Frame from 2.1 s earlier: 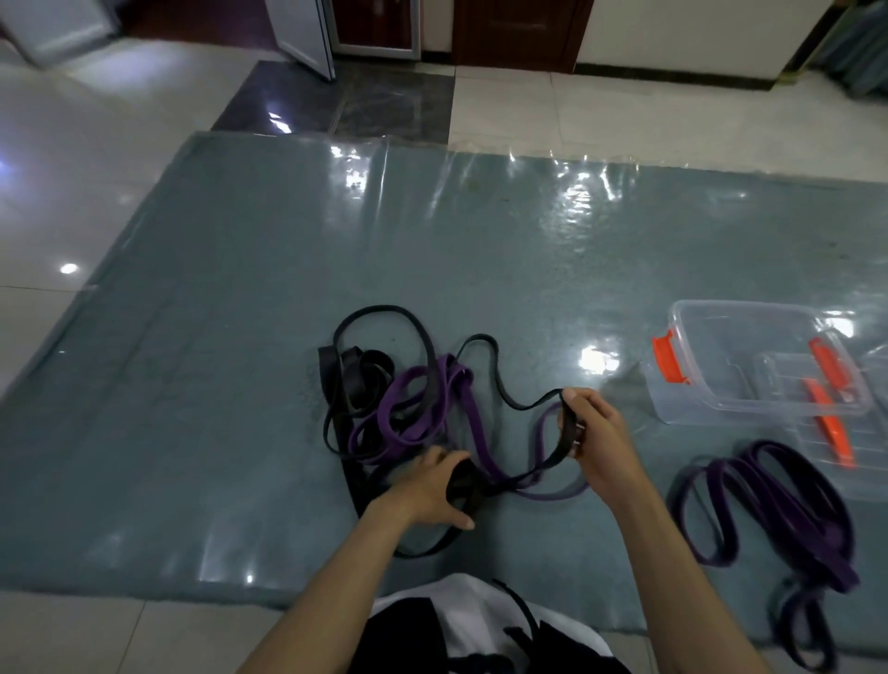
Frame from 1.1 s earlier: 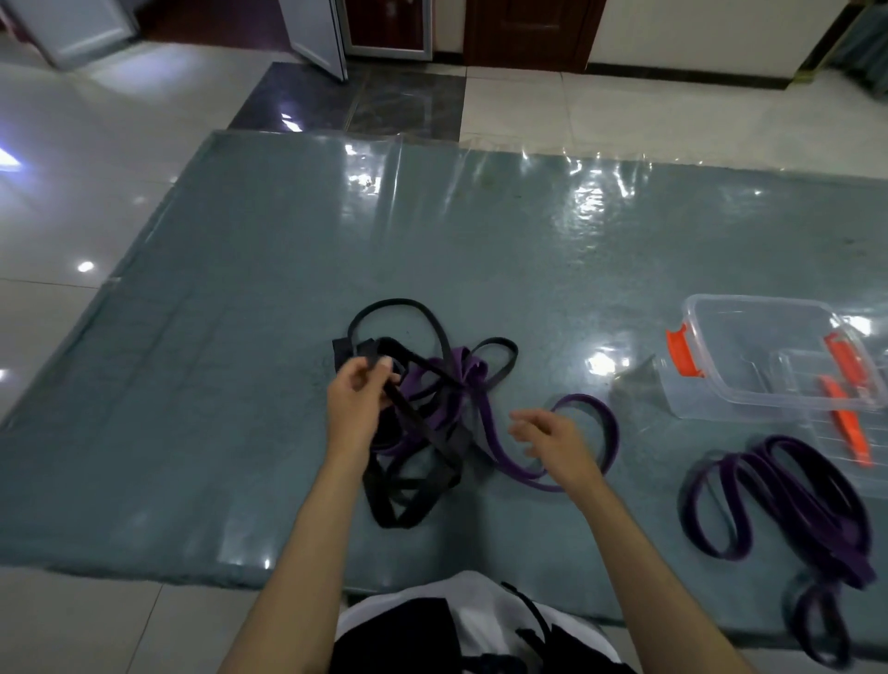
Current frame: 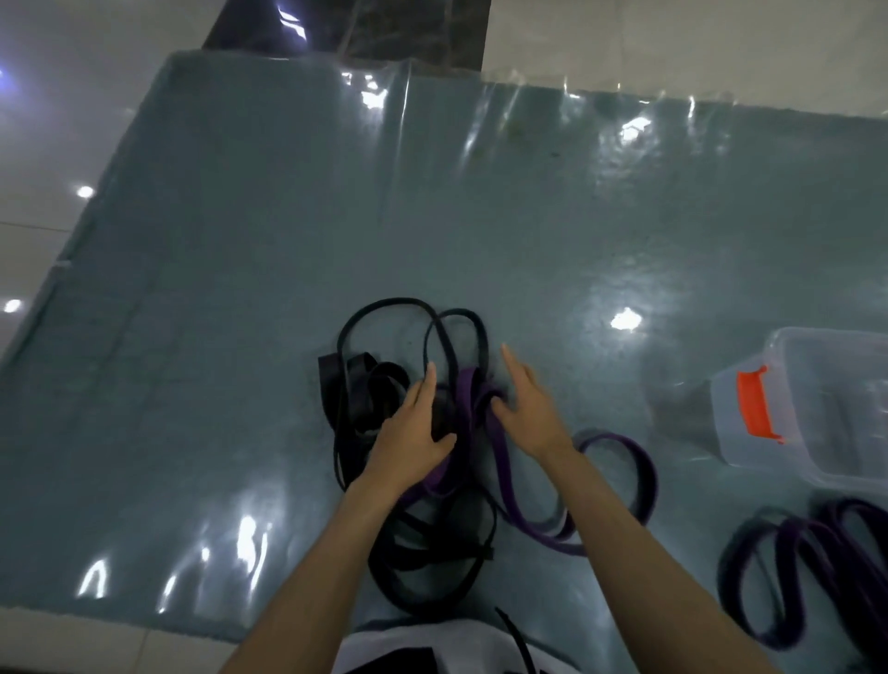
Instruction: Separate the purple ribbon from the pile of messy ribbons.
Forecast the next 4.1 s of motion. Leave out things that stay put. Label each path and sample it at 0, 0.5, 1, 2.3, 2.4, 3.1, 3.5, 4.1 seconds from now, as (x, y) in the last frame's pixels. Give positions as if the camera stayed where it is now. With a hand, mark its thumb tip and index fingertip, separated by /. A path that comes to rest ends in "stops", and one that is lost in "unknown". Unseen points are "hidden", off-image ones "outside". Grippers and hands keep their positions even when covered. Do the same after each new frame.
black ribbon bundle: (402, 452) (403, 453) (412, 464) (422, 465) (422, 466) (423, 464) (421, 460) (414, 456)
purple ribbon: (516, 459) (516, 462) (574, 572) (560, 536) (558, 518) (571, 490) (586, 507) (640, 559)
left hand: (456, 435)/(430, 361) (414, 422)/(421, 394) (493, 515)/(477, 458) (381, 431)/(376, 385) (405, 427)/(403, 380) (427, 390)/(428, 383) (388, 374)/(384, 368) (549, 530)/(551, 490)
right hand: (495, 400)/(508, 347) (503, 421)/(505, 420) (583, 422)/(570, 428) (557, 484)/(556, 505) (555, 467)/(570, 498) (514, 462)/(523, 458) (599, 444)/(596, 421) (659, 567)/(674, 531)

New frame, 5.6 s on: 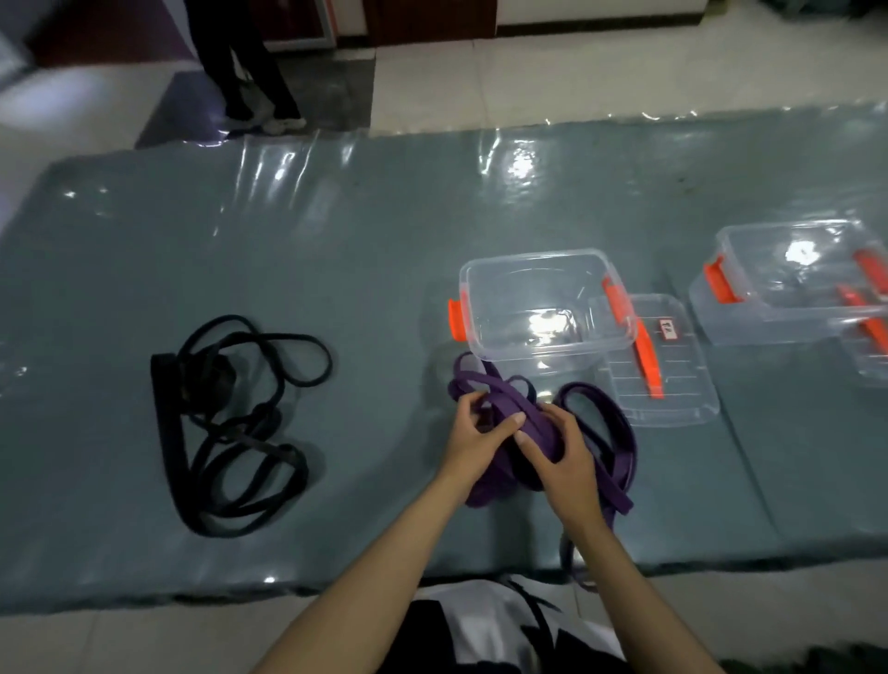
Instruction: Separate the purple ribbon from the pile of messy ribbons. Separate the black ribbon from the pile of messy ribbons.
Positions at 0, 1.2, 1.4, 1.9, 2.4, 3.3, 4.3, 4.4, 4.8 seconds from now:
black ribbon bundle: (229, 424) (243, 417) (246, 420) (251, 402) (255, 402) (373, 399) outside outside outside
left hand: (522, 417)/(498, 399) (195, 443)/(189, 423) (209, 434)/(208, 411) (180, 394)/(178, 375) (189, 388)/(175, 362) (289, 356)/(277, 299) (877, 404)/outside outside outside
right hand: (518, 434)/(537, 407) (297, 471)/(298, 440) (297, 465)/(291, 441) (299, 407)/(277, 381) (307, 384)/(288, 368) (456, 424)/(418, 373) outside outside outside

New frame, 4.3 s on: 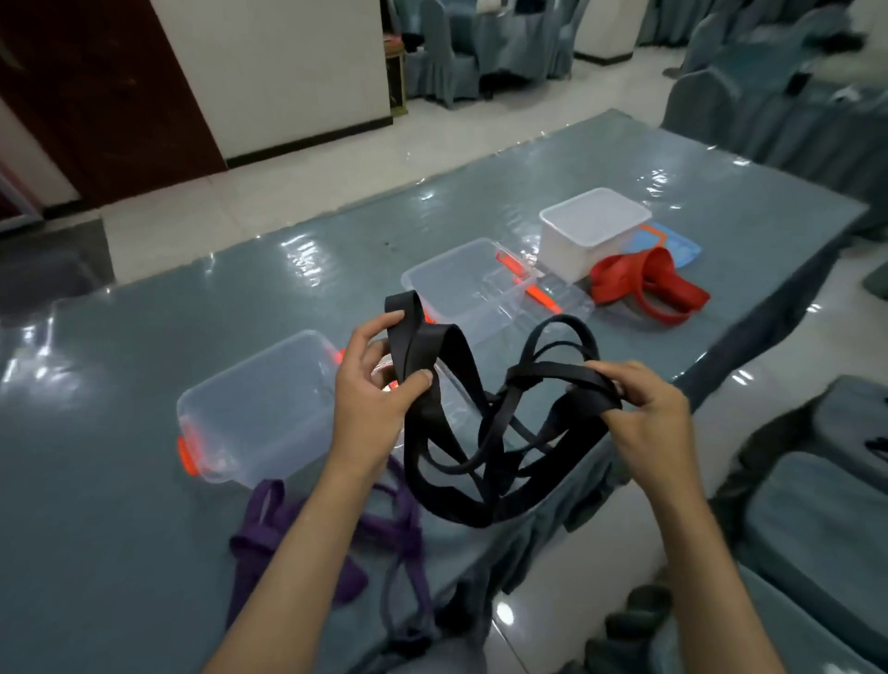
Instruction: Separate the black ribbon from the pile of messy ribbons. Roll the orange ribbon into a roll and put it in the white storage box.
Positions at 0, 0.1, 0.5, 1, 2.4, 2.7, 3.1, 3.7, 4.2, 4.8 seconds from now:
black ribbon bundle: (497, 417) (519, 399) (540, 325) (534, 388) (525, 394) stops
orange ribbon: (645, 285) (645, 285) (645, 285) (645, 285) (623, 297) (622, 307) (629, 304) (626, 307) (625, 299) (631, 270)
left hand: (427, 379)/(402, 320) (453, 358)/(427, 304) (491, 291)/(468, 250) (523, 361)/(515, 325) (643, 288)/(630, 284) (659, 286)/(634, 278) (659, 266)/(642, 260) (625, 304)/(612, 296) (624, 258)/(614, 270) (656, 208)/(662, 192)
right hand: (580, 403)/(577, 368) (597, 390)/(590, 353) (610, 312)/(594, 280) (578, 380)/(559, 357) (686, 277)/(676, 265) (691, 279)/(678, 263) (673, 269)/(661, 254) (681, 265)/(683, 252) (684, 288)/(680, 281) (676, 224)/(666, 200)

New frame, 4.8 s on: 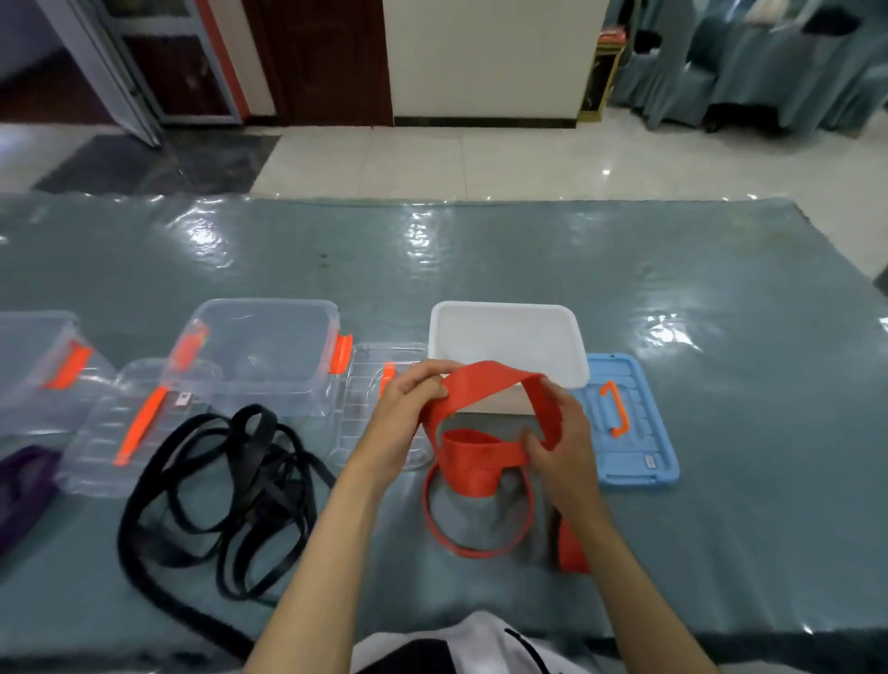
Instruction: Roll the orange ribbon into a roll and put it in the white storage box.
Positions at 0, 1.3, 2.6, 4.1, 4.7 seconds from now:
orange ribbon: (488, 445) (515, 271) (529, 249) (507, 195) (530, 190)
left hand: (445, 394)/(464, 374) (575, 198)/(566, 141) (559, 213)/(551, 187) (508, 179)/(486, 173) (527, 182)/(542, 120)
right hand: (526, 430)/(540, 382) (587, 235)/(552, 230) (582, 184)/(544, 202) (540, 187)/(559, 181) (564, 177)/(572, 156)

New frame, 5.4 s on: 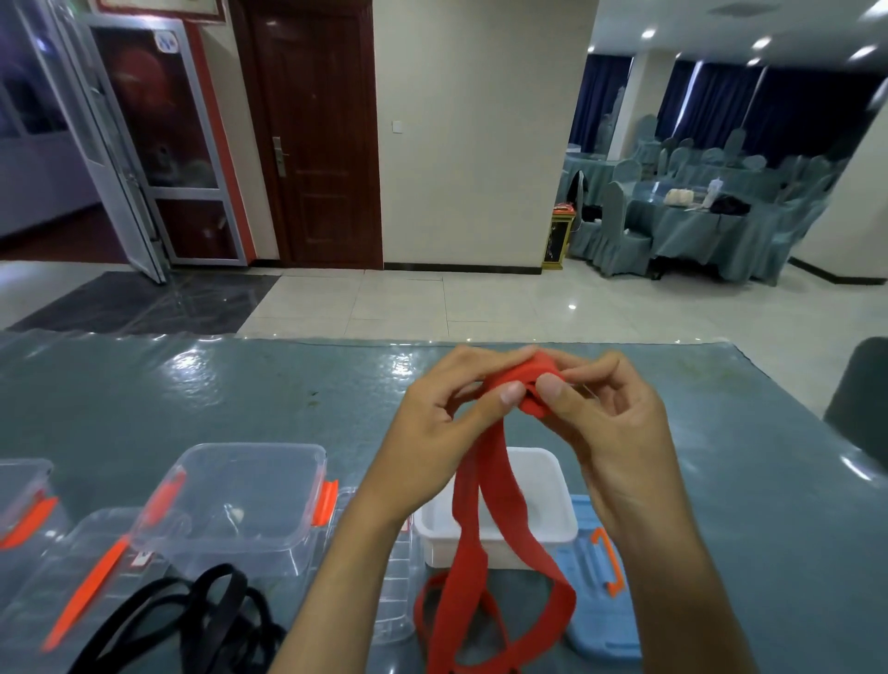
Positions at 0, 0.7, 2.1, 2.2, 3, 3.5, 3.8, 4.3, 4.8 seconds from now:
orange ribbon: (513, 396) (521, 372) (513, 380) (513, 379) (508, 407) (508, 409) (505, 424) (514, 413) (510, 397)
left hand: (515, 378)/(526, 342) (527, 399)/(493, 333) (509, 383)/(476, 336) (512, 386)/(493, 356) (505, 408)/(481, 373) (507, 413)/(477, 358) (507, 417)/(466, 357) (511, 415)/(478, 381) (504, 402)/(483, 352)
right hand: (548, 379)/(564, 377) (561, 375)/(557, 346) (540, 360)/(554, 336) (537, 363)/(547, 348) (525, 421)/(548, 385) (539, 398)/(549, 373) (517, 411)/(538, 394) (531, 412)/(555, 382) (547, 392)/(555, 342)

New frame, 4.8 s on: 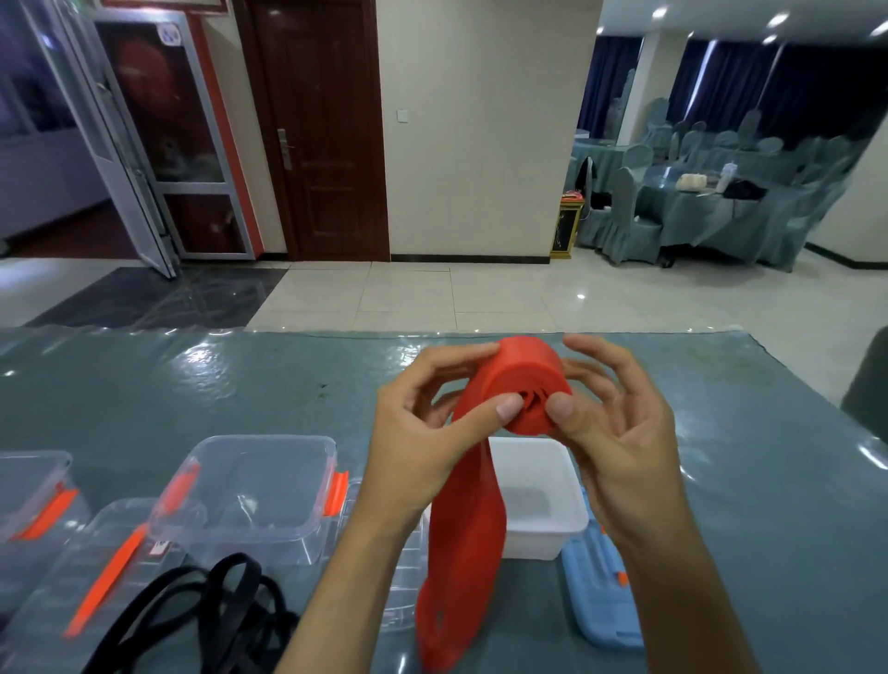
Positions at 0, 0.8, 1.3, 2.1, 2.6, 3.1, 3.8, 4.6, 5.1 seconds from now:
orange ribbon: (522, 389) (513, 377) (521, 361) (532, 367) (555, 363) (545, 371) (547, 403) (534, 395) (541, 396)
left hand: (515, 395)/(493, 344) (493, 372)/(478, 340) (498, 350)/(488, 313) (510, 360)/(490, 318) (527, 369)/(517, 318) (513, 372)/(517, 326) (523, 401)/(511, 356) (503, 394)/(507, 341) (500, 396)/(501, 349)
right hand: (559, 384)/(567, 333) (543, 368)/(557, 309) (550, 343)/(571, 318) (567, 366)/(586, 330) (615, 351)/(618, 303) (586, 369)/(597, 325) (573, 398)/(586, 355) (550, 416)/(587, 330) (551, 417)/(575, 344)

